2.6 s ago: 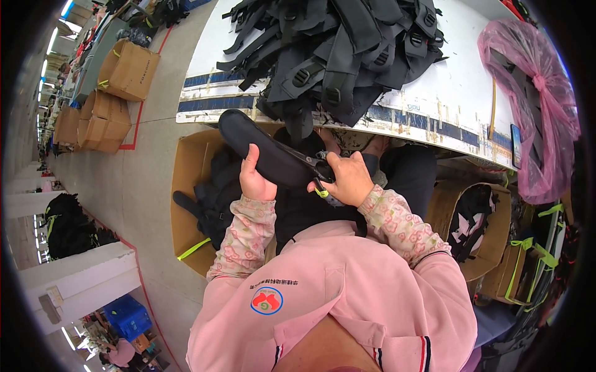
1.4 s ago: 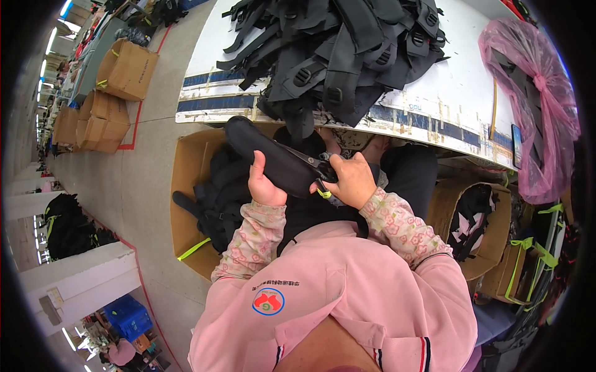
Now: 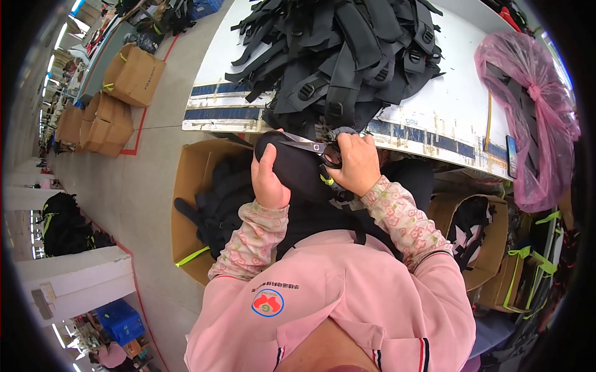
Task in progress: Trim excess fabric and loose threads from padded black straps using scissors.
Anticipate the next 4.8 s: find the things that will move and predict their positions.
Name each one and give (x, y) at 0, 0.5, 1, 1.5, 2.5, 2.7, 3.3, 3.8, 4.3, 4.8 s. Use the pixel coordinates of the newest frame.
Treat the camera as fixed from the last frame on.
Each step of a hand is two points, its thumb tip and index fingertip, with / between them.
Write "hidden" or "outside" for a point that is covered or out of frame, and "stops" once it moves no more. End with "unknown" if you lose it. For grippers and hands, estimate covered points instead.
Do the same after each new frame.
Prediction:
metal scissors with black handles and neon ribbon: (322, 150) (325, 151) (334, 142) (334, 140) (320, 162) (319, 155) (332, 118) (324, 121) (321, 125) (311, 104)
padded black strap: (300, 175) (302, 180) (306, 186) (308, 188) (298, 175) (294, 174) (294, 184) (287, 179) (297, 187) (283, 185)
left hand: (269, 148)/(277, 132) (273, 152)/(277, 137) (283, 154)/(290, 140) (290, 158)/(295, 143) (267, 155)/(274, 140) (262, 153)/(267, 138) (285, 147)/(286, 128) (280, 146)/(278, 125) (289, 156)/(287, 136) (286, 158)/(288, 134)
right hand: (330, 162)/(341, 145) (331, 162)/(345, 151) (341, 152)/(356, 142) (346, 147)/(358, 128) (315, 186)/(337, 170) (315, 178)/(336, 163) (346, 135)/(341, 107) (339, 134)/(341, 101) (343, 137)/(343, 104) (336, 119)/(338, 94)

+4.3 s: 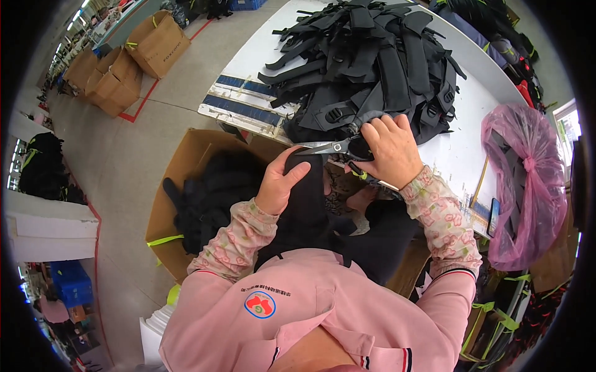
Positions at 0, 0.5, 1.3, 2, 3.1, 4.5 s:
metal scissors with black handles and neon ribbon: (344, 148) (340, 127) (352, 135) (331, 170) (337, 178) (327, 197)
padded black strap: (305, 197) (295, 192) (245, 145) (249, 163) (245, 159) (255, 161)
left hand: (307, 167)/(308, 149) (306, 168)/(312, 147) (280, 142)/(294, 115) (271, 162)/(267, 139) (276, 166)/(276, 144) (283, 167)/(281, 144)
right hand: (359, 164)/(369, 135) (357, 147)/(367, 125) (325, 140)/(325, 138) (323, 182)/(347, 175) (331, 193)/(353, 185) (318, 208)/(323, 211)

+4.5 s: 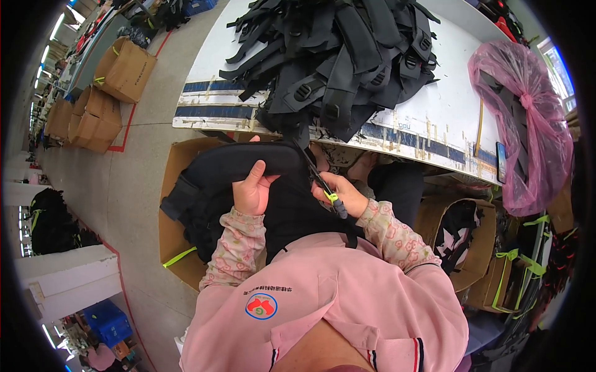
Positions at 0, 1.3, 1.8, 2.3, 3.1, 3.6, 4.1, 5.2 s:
metal scissors with black handles and neon ribbon: (319, 179) (324, 181) (332, 176) (412, 28) (401, 156) (382, 149) (340, 162) (337, 164)
padded black strap: hidden hidden hidden hidden (375, 81) (334, 51) (265, 98) (267, 114)
left hand: (262, 162)/(256, 138) (271, 172)/(270, 150) (273, 174)/(274, 156) (217, 192)/(222, 191) (352, 87)/(371, 92) (358, 79)/(366, 64) (281, 116)/(284, 97) (283, 130)/(284, 112)
right hand: (312, 194)/(318, 195) (321, 201)/(341, 188) (332, 191)/(347, 178) (390, 34)/(413, 46) (372, 165)/(383, 160) (362, 161)/(376, 157) (328, 186)/(352, 170) (326, 187)/(351, 177)

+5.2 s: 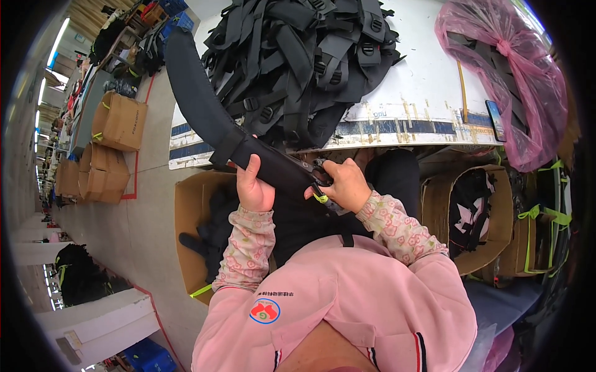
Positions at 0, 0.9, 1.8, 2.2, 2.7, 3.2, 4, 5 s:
metal scissors with black handles and neon ribbon: (314, 172) (308, 167) (289, 157) (280, 157) (282, 158) (294, 146) (303, 141) (331, 124)
padded black strap: (235, 144) (251, 147) (250, 179) (261, 181) (264, 183) (272, 185) (277, 192) (290, 198)
left hand: (252, 155)/(251, 137) (272, 173)/(268, 152) (208, 155)/(222, 142) (225, 159)/(234, 147) (231, 162)/(237, 151) (235, 157)/(240, 141) (259, 161)/(266, 147) (295, 164)/(306, 148)
right hand: (307, 197)/(331, 181) (300, 191)/(313, 177) (284, 183)/(306, 161) (276, 186)/(301, 159) (278, 187)/(303, 166) (297, 159)/(312, 141) (312, 150)/(326, 133) (350, 131)/(355, 105)

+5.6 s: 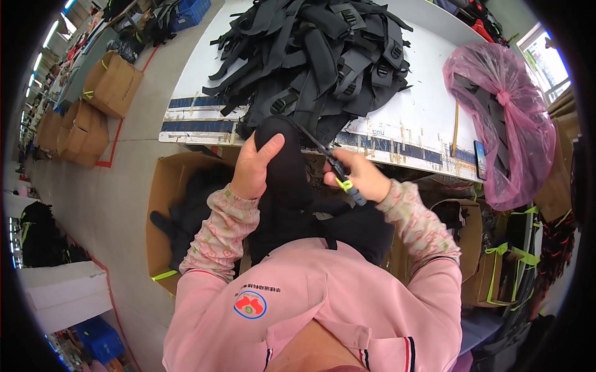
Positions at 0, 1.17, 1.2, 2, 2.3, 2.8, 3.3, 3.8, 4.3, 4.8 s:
metal scissors with black handles and neon ribbon: (331, 159) (324, 154) (326, 154) (343, 140) (348, 138) (354, 137) (340, 80) (312, 137) (309, 150) (307, 153)
padded black strap: (288, 175) (285, 177) (285, 177) (293, 187) (293, 188) (297, 194) (288, 137) (214, 134) (217, 145) (216, 147)
left hand: (281, 139)/(288, 130) (276, 142)/(282, 131) (277, 143)/(282, 131) (302, 161)/(307, 142) (304, 162)/(311, 142) (314, 172)/(324, 149) (246, 141)/(252, 118) (226, 133)/(237, 113) (228, 144)/(233, 122) (228, 144)/(229, 122)
right hand: (324, 179)/(330, 172) (319, 178)/(336, 165) (322, 176)/(338, 163) (355, 162)/(368, 141) (365, 157)/(378, 139) (375, 148)/(384, 131) (308, 110)/(323, 105) (289, 153)/(300, 146) (298, 174)/(325, 163) (296, 181)/(321, 168)

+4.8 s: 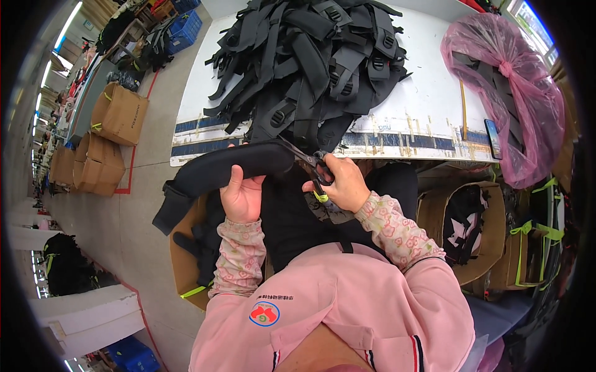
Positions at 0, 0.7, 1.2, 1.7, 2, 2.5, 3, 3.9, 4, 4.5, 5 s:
metal scissors with black handles and neon ribbon: (312, 163) (316, 170) (322, 172) (325, 177) (356, 134) (345, 12) (408, 53) (393, 183) (372, 186) (343, 185) (327, 183)
padded black strap: (221, 170) (218, 167) (220, 166) (216, 165) (203, 189) hidden hidden hidden hidden hidden hidden
padded black strap: hidden hidden hidden hidden hidden hidden (334, 49) (337, 71) (310, 82) (254, 133) (259, 148)
left hand: (232, 166)/(231, 144) (240, 168)/(241, 148) (249, 170)/(250, 152) (257, 172)/(258, 154) (227, 185)/(230, 173) (231, 182)/(235, 180) (278, 125)/(289, 123) (318, 102)/(324, 66) (296, 111)/(303, 81) (254, 150)/(256, 129) (259, 168)/(264, 145)
right hand: (304, 192)/(328, 175) (315, 197)/(337, 181) (317, 196)/(338, 182) (327, 191)/(339, 180) (337, 146)/(352, 139) (329, 21)/(350, 25) (379, 58)/(384, 50) (361, 201)/(368, 193) (345, 204)/(354, 194) (328, 202)/(341, 191) (315, 205)/(322, 186)

